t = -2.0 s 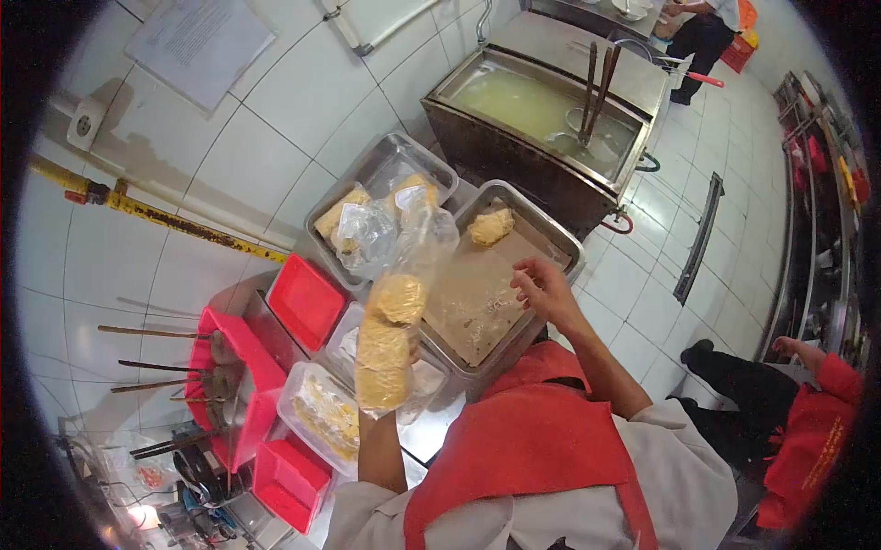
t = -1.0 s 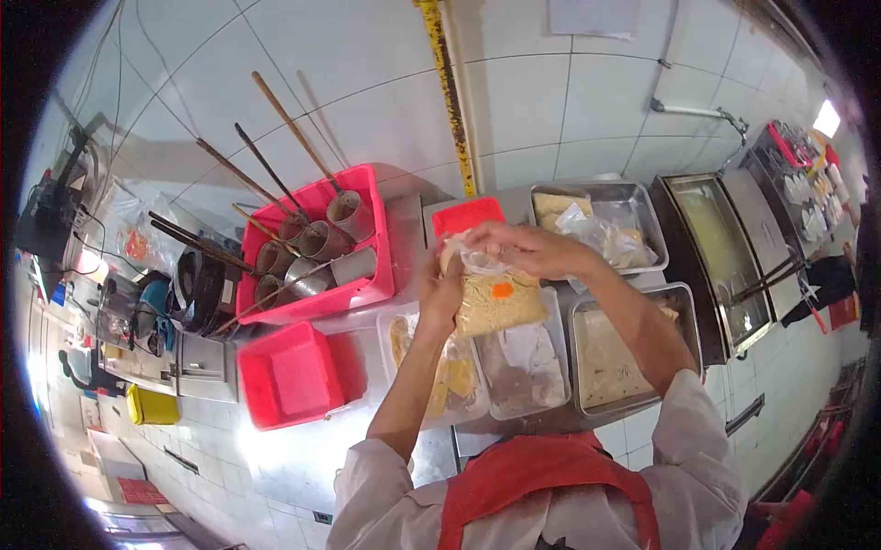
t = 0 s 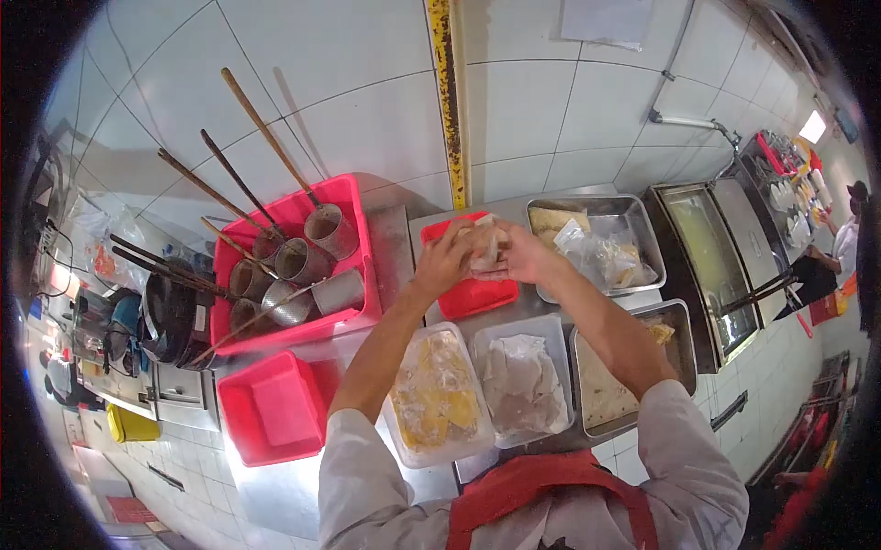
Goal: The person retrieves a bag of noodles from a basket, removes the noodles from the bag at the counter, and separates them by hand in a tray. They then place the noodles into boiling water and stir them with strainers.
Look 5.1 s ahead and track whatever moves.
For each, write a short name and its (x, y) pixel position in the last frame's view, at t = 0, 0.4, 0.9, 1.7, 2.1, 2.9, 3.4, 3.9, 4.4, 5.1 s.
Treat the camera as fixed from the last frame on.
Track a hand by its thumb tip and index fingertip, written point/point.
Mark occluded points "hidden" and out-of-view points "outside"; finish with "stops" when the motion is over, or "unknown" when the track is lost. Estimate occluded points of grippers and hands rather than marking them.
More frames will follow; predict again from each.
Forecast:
bundle of yellow noodles: (659, 333) (659, 333) (659, 333) (663, 334) (670, 349) (661, 345) stops
left hand: (476, 254)/(482, 229) (491, 296)/(500, 255) (465, 294)/(483, 260) (627, 363)/(637, 337) (663, 356)/(656, 335) (663, 357)/(652, 338) (651, 350)/(641, 333) (653, 348)/(641, 332) (658, 350)/(642, 328) (660, 349)/(648, 332)
right hand: (493, 222)/(476, 241) (497, 258)/(484, 257) (487, 261)/(477, 258) (655, 344)/(660, 327) (673, 369)/(676, 336) (658, 364)/(660, 334) (661, 353)/(655, 333) (661, 350)/(661, 327) stops

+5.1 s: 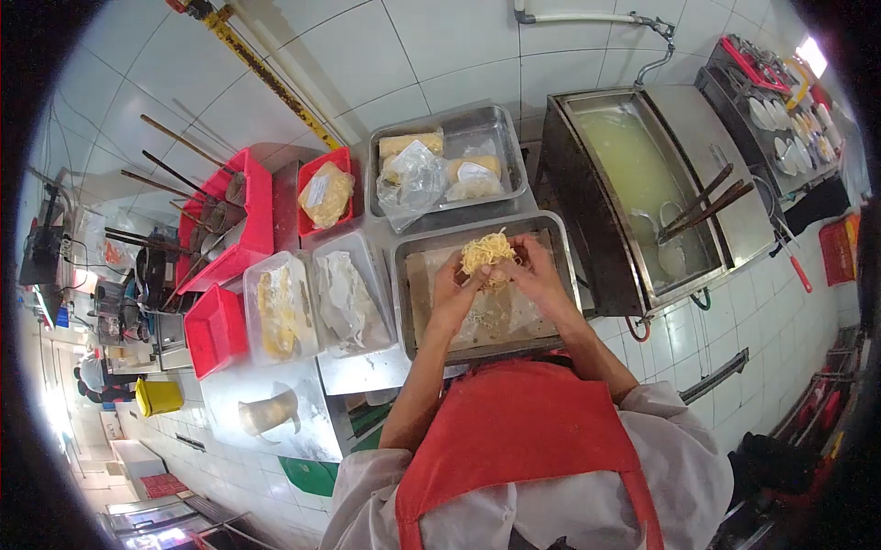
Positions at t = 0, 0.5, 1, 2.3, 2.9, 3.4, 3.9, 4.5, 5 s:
bundle of yellow noodles: (489, 254) (492, 251) (495, 254) (494, 256) (490, 260) (480, 264) (477, 266) (477, 274) (482, 278)
left hand: (486, 266)/(476, 247) (486, 271)/(471, 251) (486, 268)/(469, 244) (481, 267)/(474, 246) (476, 265)/(470, 252) (467, 259)/(465, 248) (468, 261)/(467, 260) (473, 274)/(469, 261) (475, 273)/(467, 251)
right hand: (502, 264)/(505, 244) (496, 266)/(502, 253) (499, 266)/(499, 247) (509, 265)/(503, 232) (496, 266)/(497, 238) (487, 272)/(489, 245) (488, 269)/(493, 252) stops

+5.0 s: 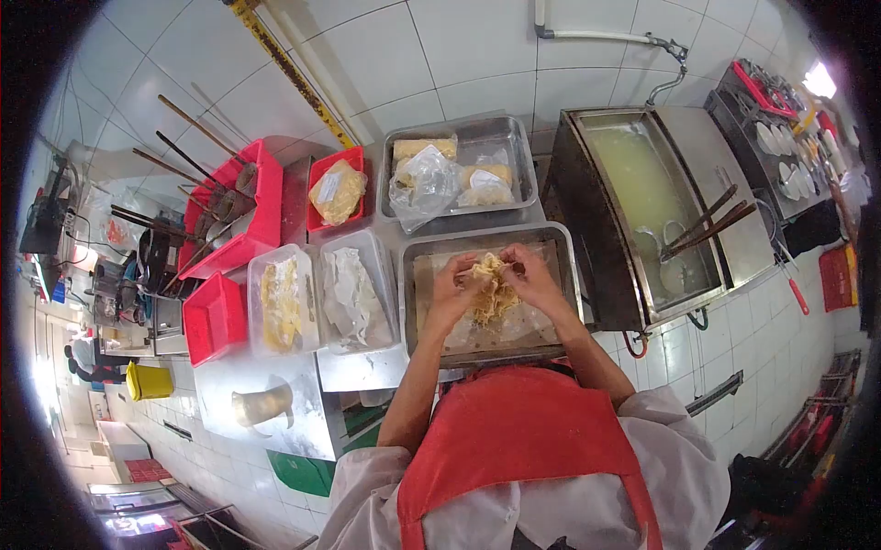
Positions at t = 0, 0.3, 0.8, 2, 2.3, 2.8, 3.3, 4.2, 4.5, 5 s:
bundle of yellow noodles: (489, 283) (490, 284) (490, 288) (500, 288) (506, 287) (506, 288) stops
left hand: (482, 278)/(476, 256) (484, 278)/(475, 254) (477, 275)/(468, 258) (492, 298)/(483, 267) (492, 294)/(493, 271) (489, 293)/(491, 271) (500, 283)/(493, 273) (500, 289)/(496, 272) (504, 295)/(500, 271) (503, 282)/(501, 271)
right hand: (500, 273)/(501, 260) (502, 275)/(503, 260) (507, 285)/(509, 273) (519, 281)/(509, 260) (518, 279)/(512, 258) (522, 286)/(516, 264) (505, 279)/(507, 268) (515, 281)/(510, 265) (518, 278)/(514, 270) (509, 279)/(511, 268)

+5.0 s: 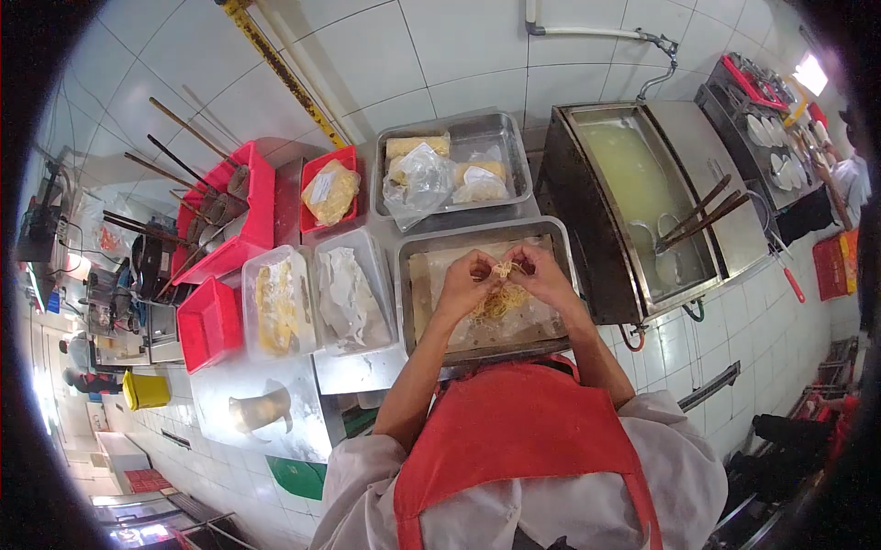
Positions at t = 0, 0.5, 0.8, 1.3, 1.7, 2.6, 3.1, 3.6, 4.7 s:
left hand: (500, 278)/(497, 266) (496, 269)/(492, 260) (490, 273)/(489, 262) (497, 277)/(495, 266) (495, 273)/(491, 268) stops

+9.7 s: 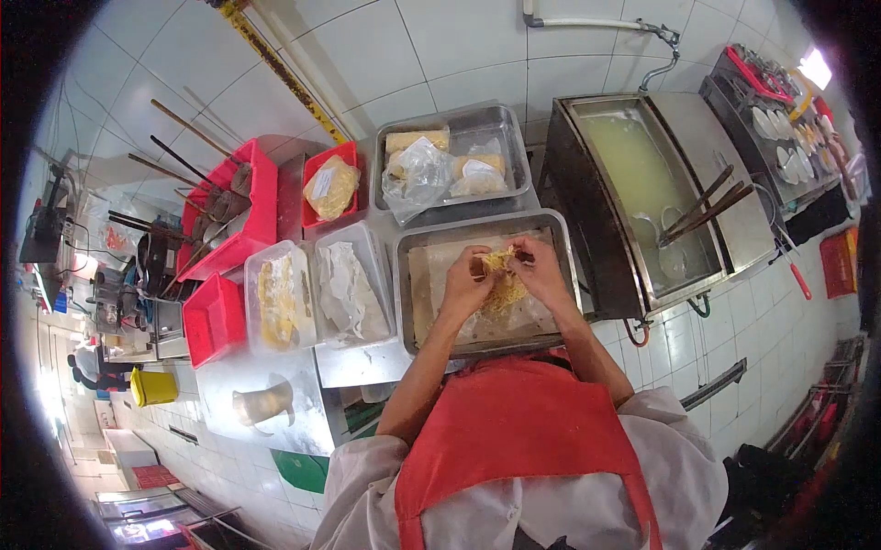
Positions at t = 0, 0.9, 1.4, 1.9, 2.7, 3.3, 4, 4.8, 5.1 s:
right hand: (507, 262)/(506, 247) (510, 257)/(511, 240) (507, 261)/(508, 253) (510, 259)/(513, 253) (505, 243)/(509, 239) (510, 259)/(509, 253) (510, 263)/(508, 258) (514, 260)/(511, 255) (505, 258)/(505, 250)

